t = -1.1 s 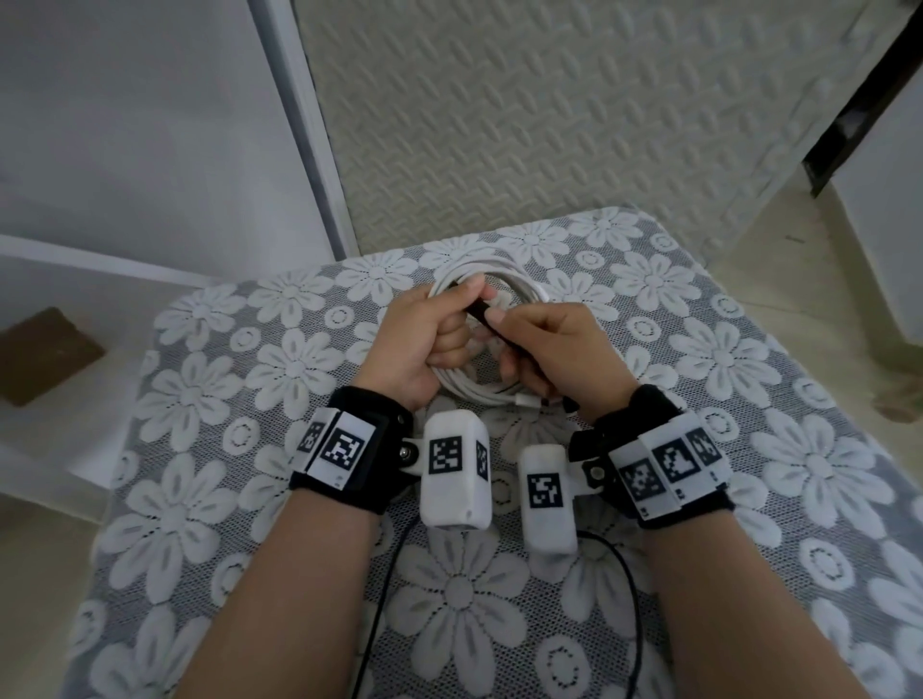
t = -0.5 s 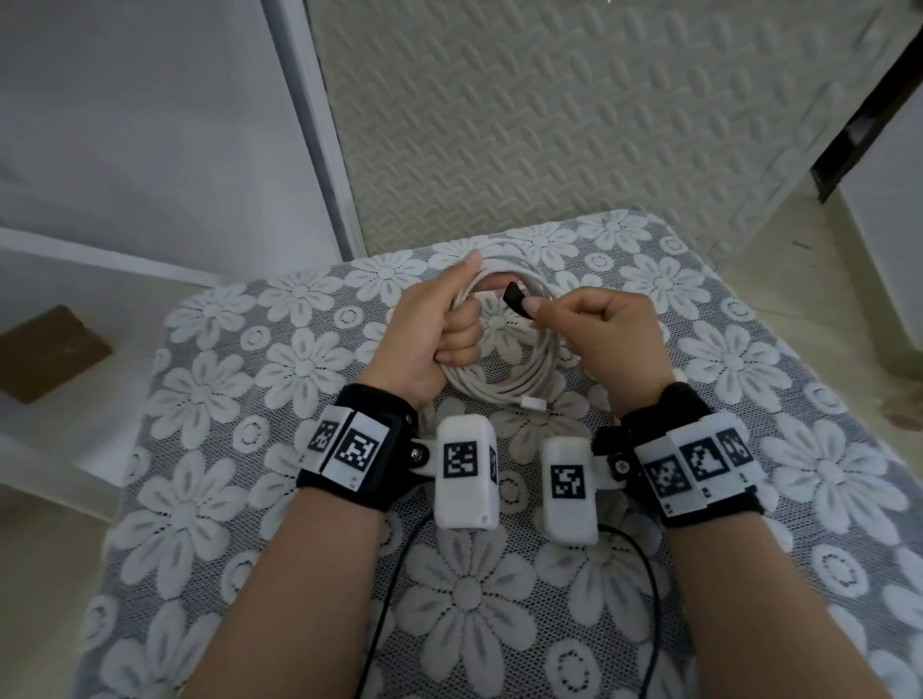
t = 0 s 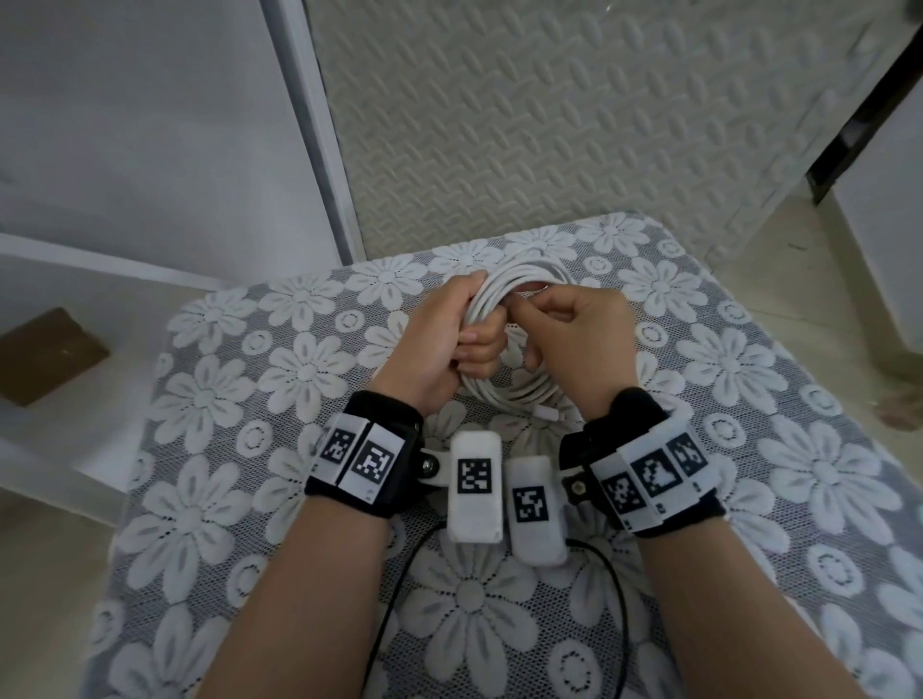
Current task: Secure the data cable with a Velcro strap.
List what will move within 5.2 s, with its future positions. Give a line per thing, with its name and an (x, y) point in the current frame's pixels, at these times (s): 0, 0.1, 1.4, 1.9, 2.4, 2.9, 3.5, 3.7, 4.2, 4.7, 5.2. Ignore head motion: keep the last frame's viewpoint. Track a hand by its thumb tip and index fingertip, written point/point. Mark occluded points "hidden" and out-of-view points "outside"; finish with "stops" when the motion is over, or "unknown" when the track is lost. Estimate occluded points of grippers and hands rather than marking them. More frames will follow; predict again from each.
coiled white data cable: (516, 333) (516, 333) (530, 336) (529, 339) (522, 338) (483, 332) (511, 339) (516, 343) (520, 350) (529, 347) (534, 345)
black Velcro strap: (511, 298) (511, 300) (538, 312) (541, 322) (545, 326) (468, 288) (519, 269) (537, 271) (531, 267) (534, 267) (547, 294)
left hand: (483, 275)/(476, 326) (489, 273)/(496, 324) (520, 282)/(526, 315) (515, 281)/(519, 329) (510, 290)/(529, 289) (474, 273)/(484, 303) (504, 291)/(524, 307) (512, 296)/(539, 301) (515, 292)/(544, 302) (535, 299)/(539, 313) (555, 305)/(530, 285)
right hand: (513, 295)/(509, 324) (514, 297)/(507, 330) (531, 270)/(562, 348) (523, 288)/(540, 351) (530, 286)/(513, 337) (540, 297)/(525, 289) (517, 298)/(514, 285) (528, 298)/(522, 283) (518, 290)/(522, 279) (529, 277)/(565, 242) (547, 270)/(542, 260)

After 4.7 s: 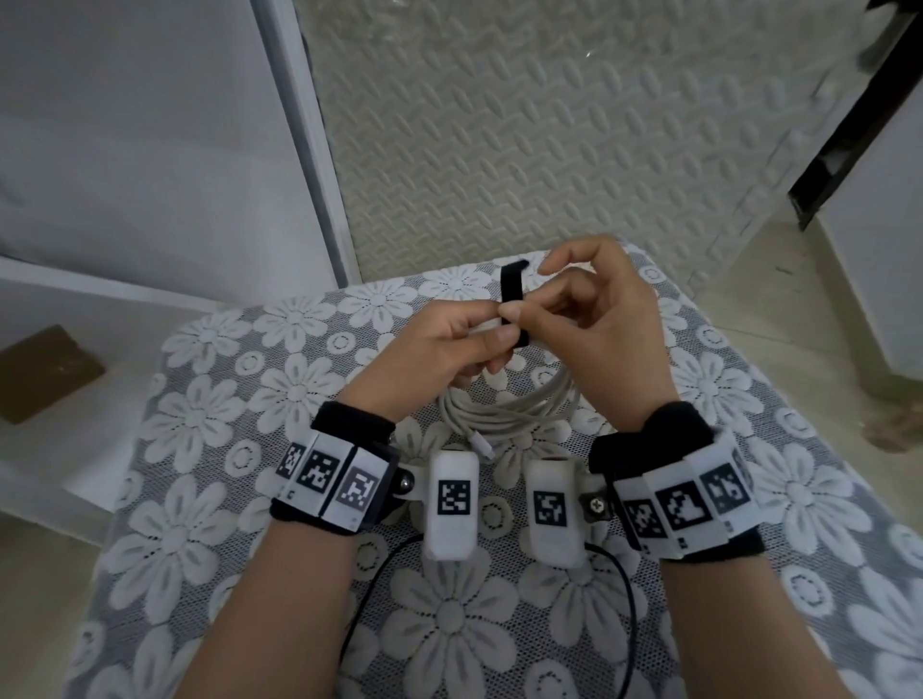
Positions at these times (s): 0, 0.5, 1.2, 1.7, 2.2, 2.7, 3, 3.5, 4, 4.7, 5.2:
coiled white data cable: (509, 372) (514, 369) (495, 361) (500, 365) (505, 373) (510, 375) (511, 375) (503, 376) (504, 369) (492, 344) (480, 383)
black Velcro strap: (513, 295) (527, 321) (488, 311) (492, 307) (501, 306) (508, 312) (515, 311) (504, 317) (509, 310) (473, 288) (471, 331)
left hand: (515, 326)/(520, 339) (534, 332)/(510, 313) (482, 302)/(484, 301) (489, 299)/(491, 306) (502, 309)/(500, 310) (504, 314)/(517, 317) (510, 314)/(517, 317) (507, 312)/(498, 321) (493, 298)/(501, 311) (460, 300)/(474, 313) (457, 336)/(454, 323)
right hand: (509, 306)/(542, 274) (526, 298)/(521, 290) (531, 287)/(525, 278) (506, 336)/(502, 319) (510, 330)/(503, 308) (512, 319)/(513, 303) (513, 323)/(527, 283) (498, 331)/(509, 302) (512, 312)/(518, 318) (535, 327)/(531, 347) (520, 358)/(558, 396)

